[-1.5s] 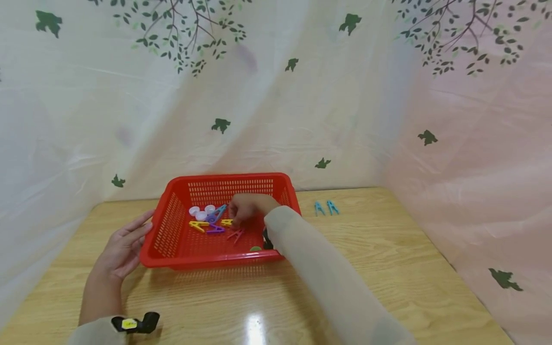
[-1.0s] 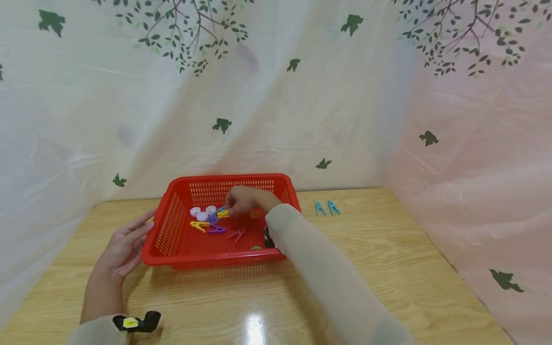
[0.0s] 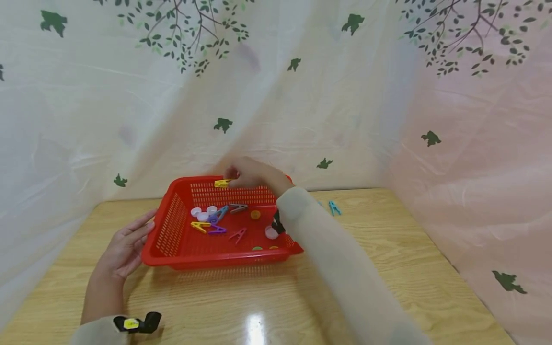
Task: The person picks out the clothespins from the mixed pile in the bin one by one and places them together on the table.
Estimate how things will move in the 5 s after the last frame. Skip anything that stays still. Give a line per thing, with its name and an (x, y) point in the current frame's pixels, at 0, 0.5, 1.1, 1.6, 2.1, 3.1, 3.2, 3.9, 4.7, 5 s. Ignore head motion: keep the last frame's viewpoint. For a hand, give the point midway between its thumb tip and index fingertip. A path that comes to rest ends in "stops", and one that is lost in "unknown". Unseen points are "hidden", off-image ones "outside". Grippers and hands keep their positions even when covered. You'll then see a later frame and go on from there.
yellow clothespin: (223, 183) (241, 170) (272, 168) (303, 175) (334, 184) (347, 206) stops
right hand: (228, 185) (247, 174) (277, 173) (307, 180) (339, 189) (350, 211) (351, 211) (350, 212) (350, 209) (343, 196)

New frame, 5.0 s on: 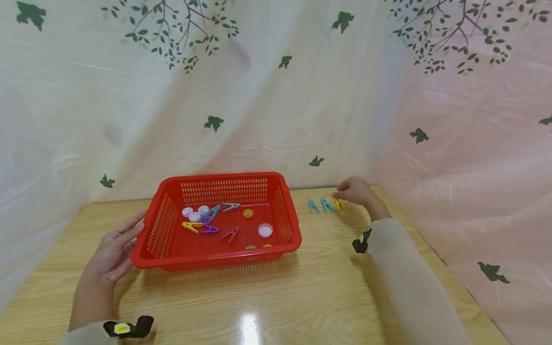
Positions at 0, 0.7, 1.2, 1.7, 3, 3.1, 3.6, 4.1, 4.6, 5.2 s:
red clothespin: (232, 234) (232, 234) (232, 234) (232, 234) (232, 234) (232, 234) (234, 231) (238, 231) (236, 229) (239, 225)
right hand: (335, 193) (295, 187) (272, 195) (255, 209) (235, 233) (235, 235) (240, 236) (241, 237) (240, 235) (241, 228)

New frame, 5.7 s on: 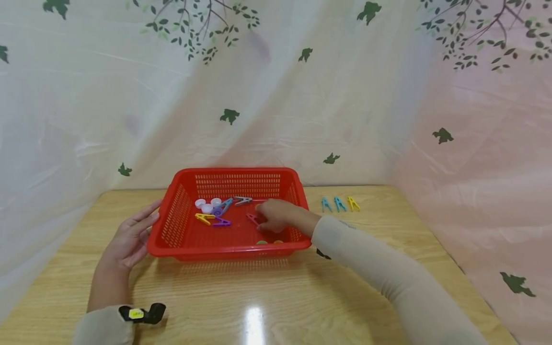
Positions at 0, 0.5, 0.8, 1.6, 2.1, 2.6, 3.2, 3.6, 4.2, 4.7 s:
red clothespin: (254, 220) (251, 220) (249, 221) (250, 206) (259, 194) (291, 182) (337, 184) (357, 190) (367, 200) (367, 202)
right hand: (259, 227) (259, 226) (255, 223) (257, 210) (266, 197) (295, 186) (342, 190) (360, 193) (370, 204) (370, 208)

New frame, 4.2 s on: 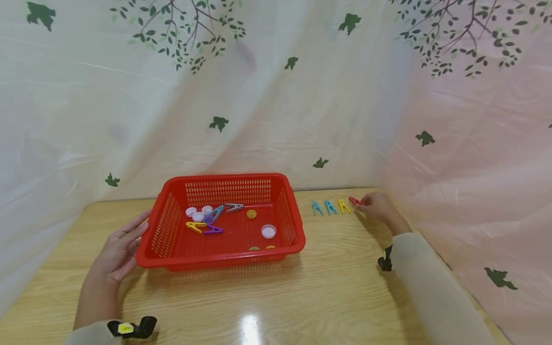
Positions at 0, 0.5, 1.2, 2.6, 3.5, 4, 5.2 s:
right hand: (359, 206) (359, 211) (359, 211) (292, 169) (238, 171) (212, 190) (209, 227)

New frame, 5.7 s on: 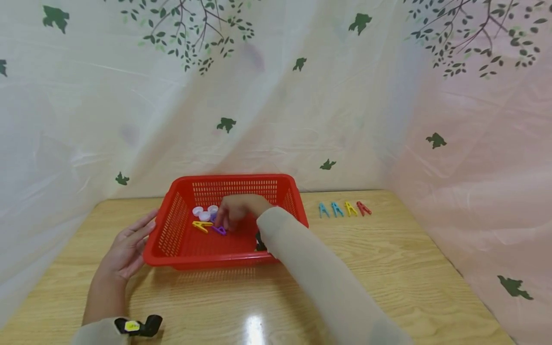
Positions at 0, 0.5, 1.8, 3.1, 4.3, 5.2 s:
purple clothespin: (220, 230) (220, 231) (222, 229) (202, 199) (241, 168) (303, 167)
right hand: (223, 229) (227, 226) (226, 227) (211, 201) (251, 172) (309, 175)

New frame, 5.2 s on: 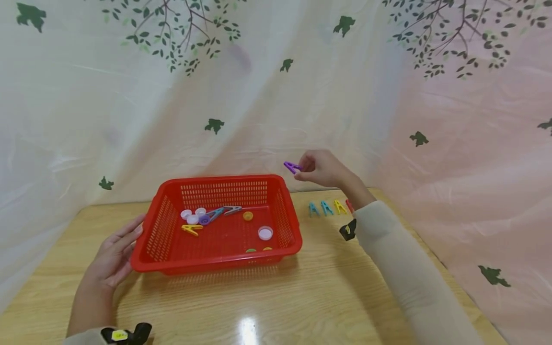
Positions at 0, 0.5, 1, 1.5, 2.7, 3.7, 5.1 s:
purple clothespin: (292, 167) (315, 192) (317, 216) (319, 227) stops
right hand: (298, 175) (319, 199) (322, 222) (322, 235) (323, 223) (255, 164) (188, 199)

